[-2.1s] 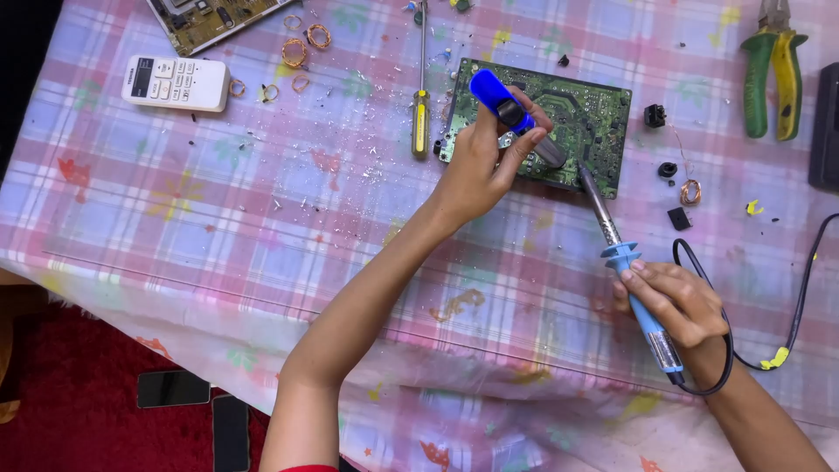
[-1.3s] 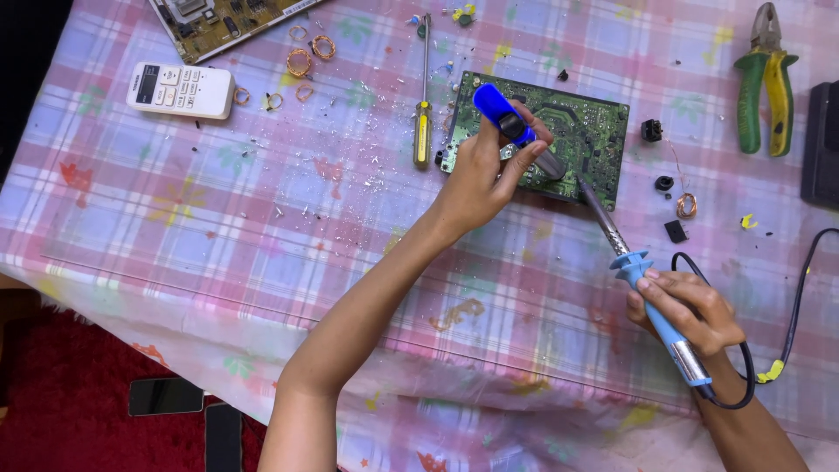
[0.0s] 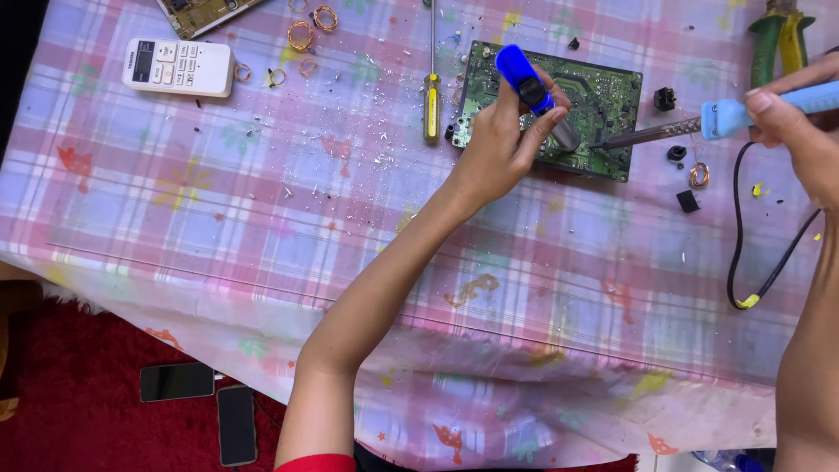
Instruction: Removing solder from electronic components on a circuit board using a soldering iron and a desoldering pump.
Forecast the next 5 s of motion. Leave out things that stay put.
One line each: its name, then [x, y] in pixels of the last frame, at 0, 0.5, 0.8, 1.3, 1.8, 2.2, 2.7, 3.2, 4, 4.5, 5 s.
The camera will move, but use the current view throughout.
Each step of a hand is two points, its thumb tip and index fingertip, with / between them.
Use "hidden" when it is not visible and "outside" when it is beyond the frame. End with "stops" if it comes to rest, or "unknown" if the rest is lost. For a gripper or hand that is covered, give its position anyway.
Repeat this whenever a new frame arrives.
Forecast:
light blue soldering iron: [737, 115] [722, 108] [716, 107] [715, 105] [718, 103] [717, 106] [750, 139] [752, 157] [738, 158] stops
right hand: [748, 88]/[753, 94] [718, 87]/[738, 87] [711, 85]/[733, 87] [709, 87]/[732, 86] [711, 79]/[734, 88] [711, 84]/[737, 87] [768, 118]/[776, 138] [786, 140]/[796, 166] [764, 138]/[764, 166] [763, 140]/[765, 169] [771, 142]/[772, 166]

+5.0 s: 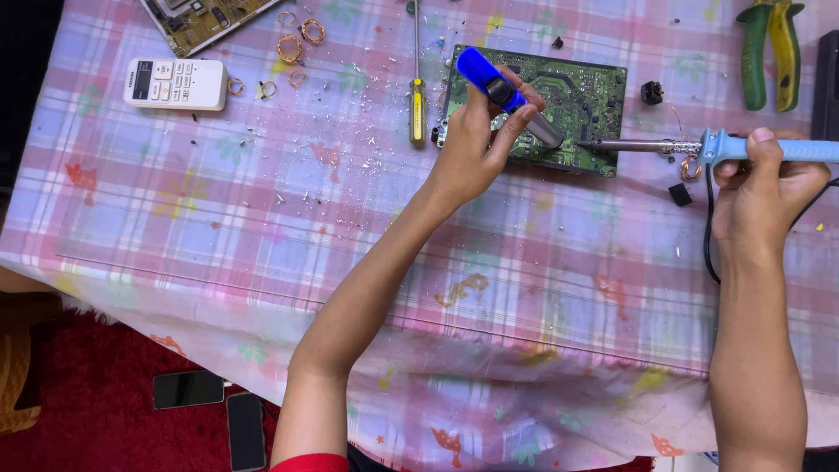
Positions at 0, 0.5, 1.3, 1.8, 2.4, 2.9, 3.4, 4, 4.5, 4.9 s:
light blue soldering iron: [729, 148] [724, 148] [730, 155] [729, 149] [729, 150] [728, 150] [727, 152] [726, 146] [754, 145] [751, 146]
blue and silver desoldering pump: [510, 98] [510, 97] [517, 101] [515, 102] [517, 103] [518, 104] [517, 105] [531, 121] [540, 124] [552, 141]
left hand: [529, 109]/[521, 85] [528, 106]/[522, 85] [534, 108]/[528, 92] [535, 110]/[527, 90] [534, 109]/[524, 90] [535, 110]/[526, 91] [536, 109]/[524, 94] [549, 133]/[541, 107] [558, 137]/[551, 112] [572, 157]/[567, 133]
right hand: [757, 131]/[760, 155] [748, 134]/[755, 151] [752, 136]/[754, 153] [756, 128]/[746, 155] [761, 128]/[752, 157] [755, 128]/[744, 153] [756, 130]/[740, 150] [754, 123]/[733, 147] [792, 125]/[780, 152] [788, 126]/[777, 154]

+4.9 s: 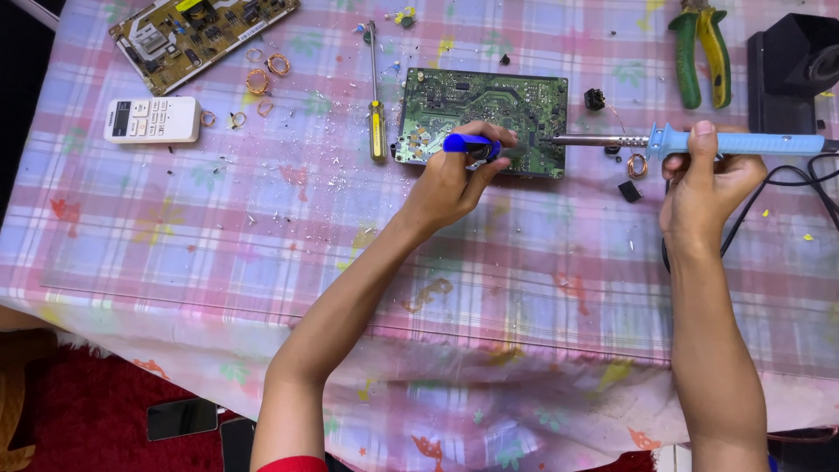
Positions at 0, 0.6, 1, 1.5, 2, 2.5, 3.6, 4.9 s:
light blue soldering iron: [676, 142] [665, 144] [658, 147] [658, 147] [664, 145] [653, 148] [657, 146] [656, 130]
blue and silver desoldering pump: [482, 148] [439, 121] [390, 112] [377, 118] [387, 111] [421, 120] [460, 127] [460, 122]
left hand: [502, 162]/[495, 140] [461, 126]/[450, 104] [400, 99]/[408, 111] [383, 118]/[387, 107] [391, 120]/[365, 130] [448, 130]/[436, 107] [481, 151]/[467, 119] [484, 145]/[465, 114]
right hand: [703, 121]/[700, 147] [691, 122]/[682, 147] [681, 125]/[679, 149] [683, 125]/[675, 146] [688, 124]/[680, 147] [677, 131]/[676, 152] [681, 129]/[673, 149] [675, 105]/[682, 124]

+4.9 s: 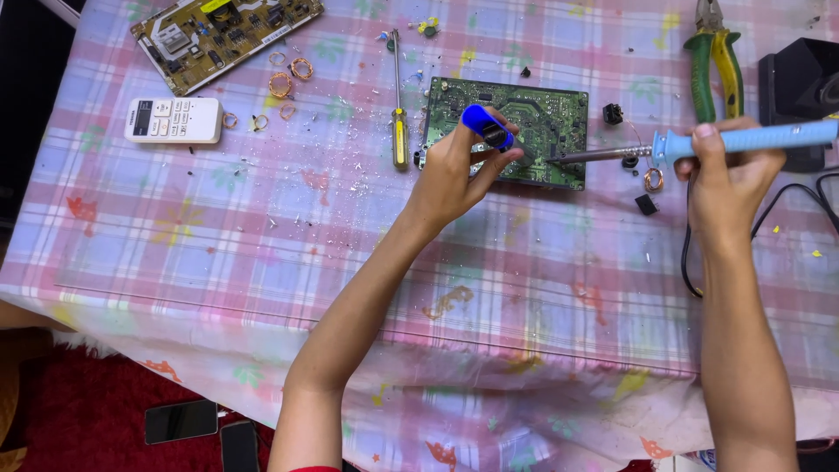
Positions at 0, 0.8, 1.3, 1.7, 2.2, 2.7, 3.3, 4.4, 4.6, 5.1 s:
light blue soldering iron: [680, 147] [639, 108] [678, 153] [680, 162] [674, 162] [672, 141] [681, 154] [664, 122] stops
blue and silver desoldering pump: [496, 135] [491, 131] [491, 138] [499, 144] [501, 146] [496, 145] [492, 143] [479, 121] stops
left hand: [519, 158]/[501, 127] [513, 153]/[496, 121] [511, 155]/[494, 116] [517, 158]/[496, 126] [523, 162]/[504, 133] [519, 164]/[503, 131] [516, 160]/[497, 129] [501, 137]/[479, 104] [501, 139]/[480, 105] [498, 144]/[480, 107]
right hand: [700, 123]/[706, 142] [637, 86]/[648, 95] [697, 134]/[707, 153] [701, 146]/[702, 167] [695, 144]/[691, 161] [692, 112]/[680, 143] [707, 132]/[700, 157] [657, 117]/[667, 109] [657, 111]/[670, 110] [655, 115]/[683, 107]

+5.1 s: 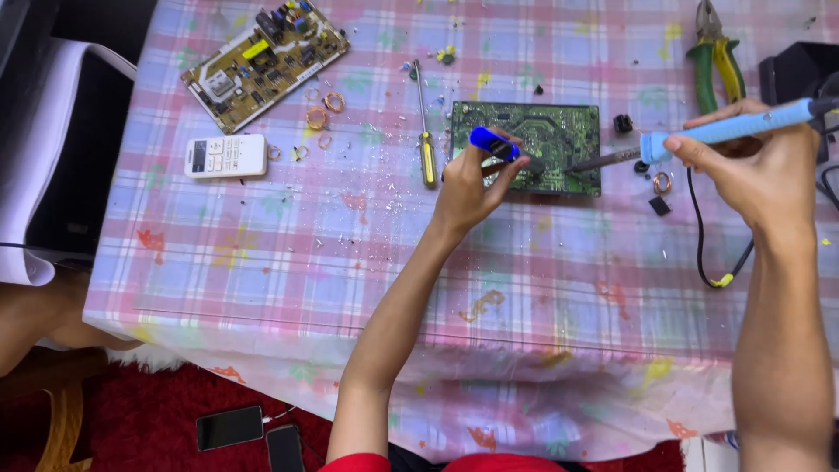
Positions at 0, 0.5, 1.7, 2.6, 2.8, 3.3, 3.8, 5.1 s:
light blue soldering iron: [671, 143] [649, 138] [629, 250] [632, 247] [624, 248] [624, 251] [626, 251] [664, 151]
right hand: [665, 137]/[690, 130] [639, 131]/[662, 127] [625, 256]/[639, 252] [626, 251]/[638, 253] [614, 253]/[628, 254] [617, 256]/[629, 257] [617, 255]/[631, 256] [662, 150]/[673, 145]

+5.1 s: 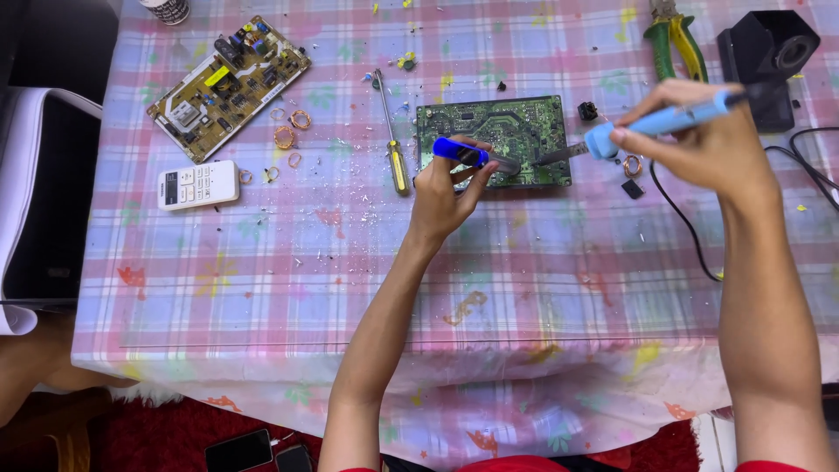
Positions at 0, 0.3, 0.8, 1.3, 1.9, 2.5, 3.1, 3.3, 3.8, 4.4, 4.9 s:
light blue soldering iron: [616, 136] [596, 103] [596, 105] [608, 221] [602, 226] [597, 226] [605, 223] [609, 218] [624, 132] [641, 141] [640, 140]
blue and silver desoldering pump: [475, 157] [473, 156] [476, 161] [478, 165] [481, 166] [481, 166] [480, 166] [481, 165] [477, 170] [488, 172] [487, 170]
left hand: [494, 169]/[474, 145] [493, 170]/[473, 144] [498, 172]/[477, 150] [504, 170]/[482, 154] [502, 168]/[485, 153] [504, 168]/[487, 152] [501, 169]/[484, 152] [501, 168]/[484, 152] [499, 179]/[473, 155] [509, 183]/[487, 159] [509, 181]/[486, 156]
right hand: [614, 135]/[625, 129] [590, 98]/[597, 94] [586, 96]/[595, 92] [605, 224]/[615, 225] [598, 230]/[608, 229] [590, 232]/[600, 230] [603, 223]/[614, 226] [610, 218]/[621, 223] [627, 109]/[630, 120] [648, 117]/[657, 137] [648, 116]/[655, 134]

